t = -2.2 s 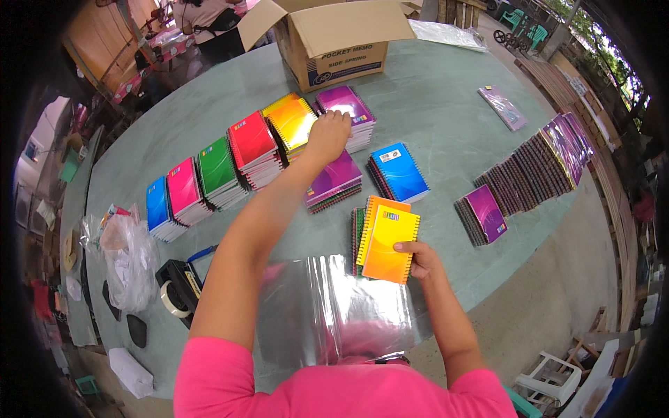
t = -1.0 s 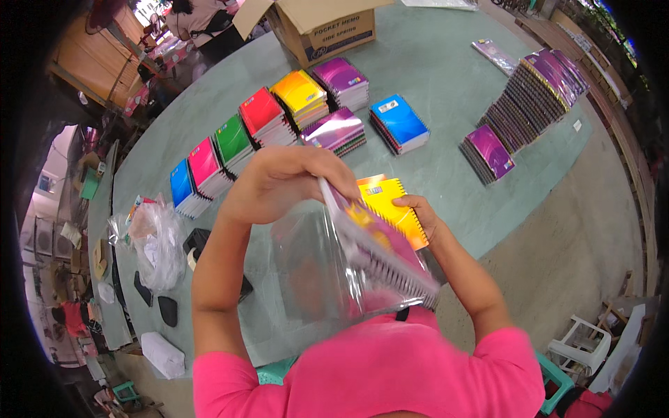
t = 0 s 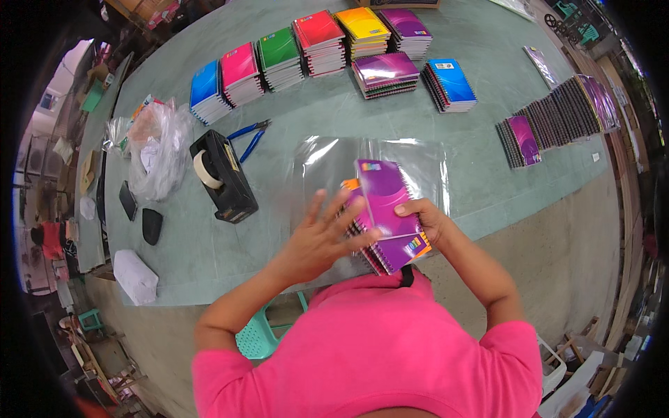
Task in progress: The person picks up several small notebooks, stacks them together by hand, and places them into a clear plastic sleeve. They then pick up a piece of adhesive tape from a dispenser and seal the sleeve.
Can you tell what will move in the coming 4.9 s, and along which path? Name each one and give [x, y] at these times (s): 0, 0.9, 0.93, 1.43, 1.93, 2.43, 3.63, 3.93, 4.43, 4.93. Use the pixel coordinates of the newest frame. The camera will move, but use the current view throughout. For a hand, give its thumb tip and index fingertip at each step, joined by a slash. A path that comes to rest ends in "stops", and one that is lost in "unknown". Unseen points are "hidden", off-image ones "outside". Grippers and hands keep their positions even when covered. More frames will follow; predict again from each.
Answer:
stack of small spiral notebooks: [385, 217] [372, 208] [373, 210] [376, 212] [384, 185] [380, 186] stops
clear plastic sleeve: [371, 188] [371, 188] [371, 188] [371, 188] [371, 188] [371, 188] [369, 204] [380, 198] [383, 199] [377, 198]
left hand: [344, 242]/[375, 223] [365, 228]/[352, 186] [365, 228]/[353, 186] [370, 225]/[351, 192] [392, 217]/[380, 202] [365, 198]/[353, 199] [433, 238]/[430, 232] [430, 229]/[422, 229] [413, 226]/[415, 211] [382, 169]/[366, 154]
right hand: [392, 209]/[372, 206] [359, 234]/[382, 184] [360, 234]/[384, 183] [374, 217]/[381, 185] [392, 182]/[405, 195] [388, 184]/[405, 194] [438, 177]/[433, 174] [467, 191]/[461, 196] [428, 192]/[426, 189] [384, 203]/[391, 200]

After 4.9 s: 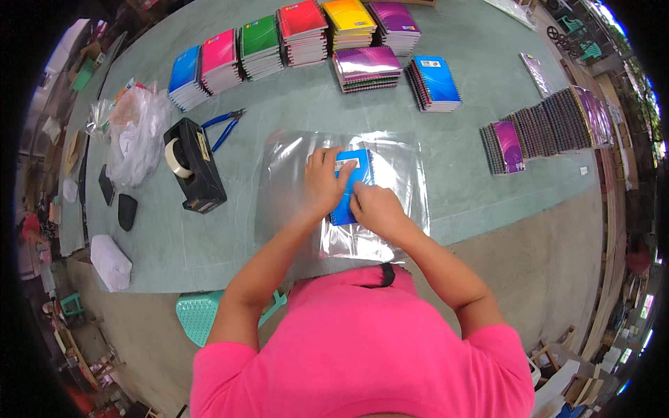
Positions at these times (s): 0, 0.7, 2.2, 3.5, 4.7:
stack of small spiral notebooks: [350, 186] [345, 187] [333, 185] [343, 181] [337, 187]
left hand: [354, 165]/[339, 149] [370, 143]/[372, 140] [338, 207]/[326, 206] [187, 181]/[192, 188] [331, 187]/[308, 166]
right hand: [353, 200]/[362, 198] [359, 219]/[356, 206] [332, 215]/[328, 166] [346, 195]/[349, 188] [348, 193]/[363, 162]

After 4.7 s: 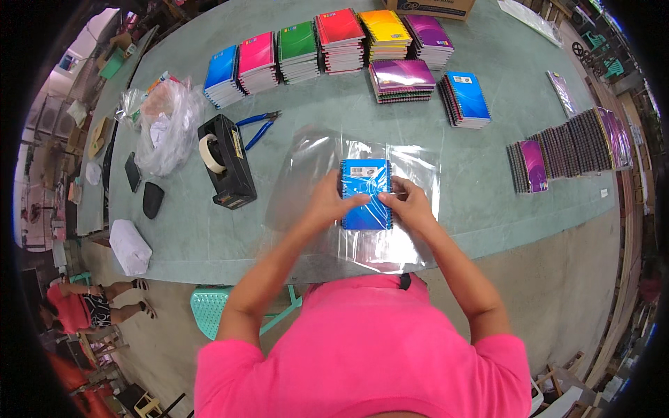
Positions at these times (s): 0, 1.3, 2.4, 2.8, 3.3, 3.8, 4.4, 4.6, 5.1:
left hand: [363, 193]/[341, 172] [350, 179]/[352, 175] [361, 185]/[352, 164] [348, 205]/[354, 189] [320, 194]/[314, 180] [222, 189]/[231, 197] [359, 200]/[362, 211] [364, 202]/[352, 214] [399, 252]/[397, 248]
right hand: [379, 201]/[395, 172] [378, 210]/[368, 191] [372, 192]/[382, 171] [377, 203]/[368, 189] [372, 203]/[373, 197] [373, 197]/[374, 195] [367, 203]/[364, 172] [367, 214]/[364, 177] [344, 198]/[329, 153]

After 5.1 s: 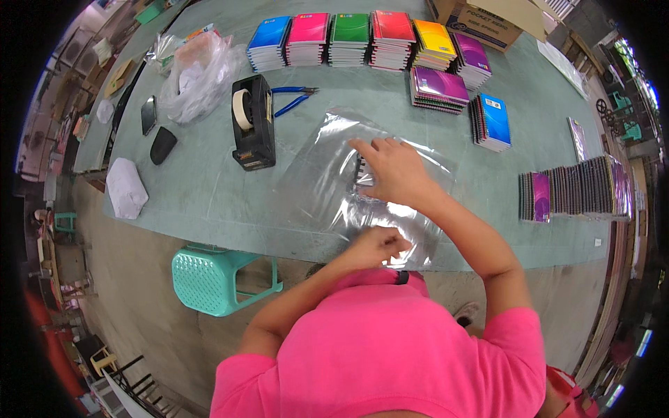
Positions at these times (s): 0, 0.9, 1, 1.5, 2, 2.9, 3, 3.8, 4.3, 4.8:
stack of small spiral notebooks: [378, 180] [388, 172] [392, 177] [384, 177] [385, 180] [383, 183] [378, 182] [380, 176] [384, 184] [377, 186]
clear plastic sleeve: [378, 180] [388, 172] [392, 177] [385, 176] [388, 177] [383, 183] [382, 179] [380, 176] [384, 184] [377, 186]
left hand: [403, 248]/[402, 245] [388, 207]/[390, 185] [378, 200]/[395, 178] [347, 235]/[366, 225] [363, 180]/[379, 169] [376, 173]/[385, 165] [373, 165]/[385, 152] [374, 183]/[377, 143] [374, 182]/[384, 162] [365, 210]/[374, 198]
right hand: [365, 182]/[362, 136] [426, 200]/[427, 180] [403, 214]/[414, 189] [397, 211]/[400, 187] [394, 209]/[391, 187] [390, 215]/[380, 198] [390, 212]/[383, 197] [383, 204]/[390, 195] [387, 186]/[393, 169] [381, 200]/[374, 176]

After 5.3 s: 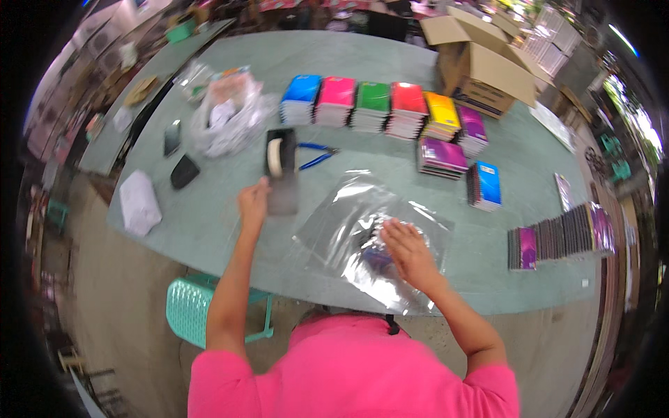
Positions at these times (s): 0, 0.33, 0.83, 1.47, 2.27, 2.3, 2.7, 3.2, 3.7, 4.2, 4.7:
stack of small spiral notebooks: [391, 242] [384, 240] [391, 237] [395, 236] [505, 258] [512, 253] [522, 244] stops
clear plastic sleeve: [391, 242] [384, 240] [391, 237] [395, 236] [505, 258] [512, 253] [522, 244] stops
blue spiral notebook: [302, 89] [302, 89] [302, 89] [302, 89] [302, 89] [302, 89] [302, 89] [302, 89] [305, 95] [378, 103] [416, 186]
left hand: [273, 184]/[270, 189] [272, 191]/[275, 200] [372, 244]/[372, 254] [378, 254]/[371, 212] [429, 325]/[444, 317] [429, 322]/[444, 315] [412, 311]/[423, 301] [390, 166]/[389, 154] [297, 101]/[283, 105] [361, 105]/[354, 112] [344, 109]/[341, 101]
right hand: [392, 252]/[383, 231] [395, 248]/[386, 230] [390, 248]/[387, 226] [405, 221]/[402, 230] [483, 270]/[512, 247] [491, 266]/[520, 245] [519, 252]/[542, 239] [437, 222]/[443, 211] [436, 224]/[441, 213] [431, 167]/[425, 162] [424, 181]/[418, 177]

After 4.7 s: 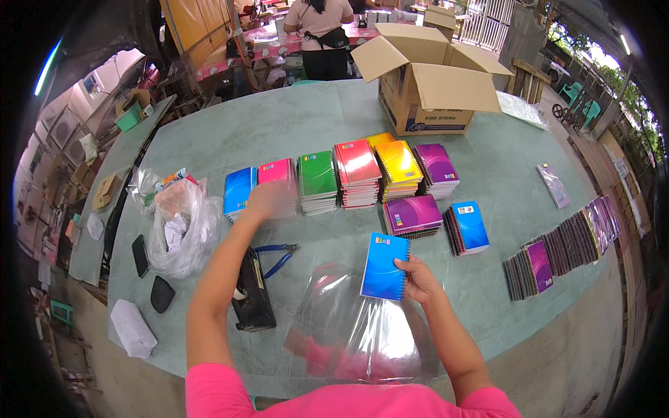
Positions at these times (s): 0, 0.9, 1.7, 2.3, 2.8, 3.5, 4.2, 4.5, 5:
blue spiral notebook: [386, 266] [399, 274] [405, 282] hidden hidden hidden hidden hidden hidden
pink spiral notebook: [276, 176] [399, 306] [391, 273] [385, 297] [398, 307] hidden hidden hidden hidden
green spiral notebook: [317, 173] [317, 173] [402, 265] [399, 287] [420, 289] [425, 272] hidden hidden hidden
red spiral notebooks: [356, 162] [356, 162] [356, 162] [352, 161] [410, 295] [419, 305] [425, 311] [431, 315] [436, 324]
yellow spiral notebook: [398, 162] [398, 162] [398, 162] [398, 162] [398, 162] [398, 162] [431, 289] [426, 289] [433, 298]
yellow spiral notebook: hidden hidden hidden hidden hidden hidden [405, 164] [397, 155] [458, 295]
left hand: [286, 196]/[281, 186] [367, 269]/[384, 263] [391, 287]/[398, 277] [356, 174]/[355, 168] [402, 253]/[413, 253] [407, 253]/[422, 254] [430, 252]/[426, 238] [393, 173]/[386, 171] [453, 206]/[456, 188]
right hand: [393, 259]/[386, 253] [416, 265]/[389, 272] [414, 265]/[394, 265] [404, 289]/[395, 279] [426, 276]/[406, 275] [432, 280]/[417, 271] [439, 281]/[425, 274] [444, 283]/[427, 278] [457, 299]/[445, 287]

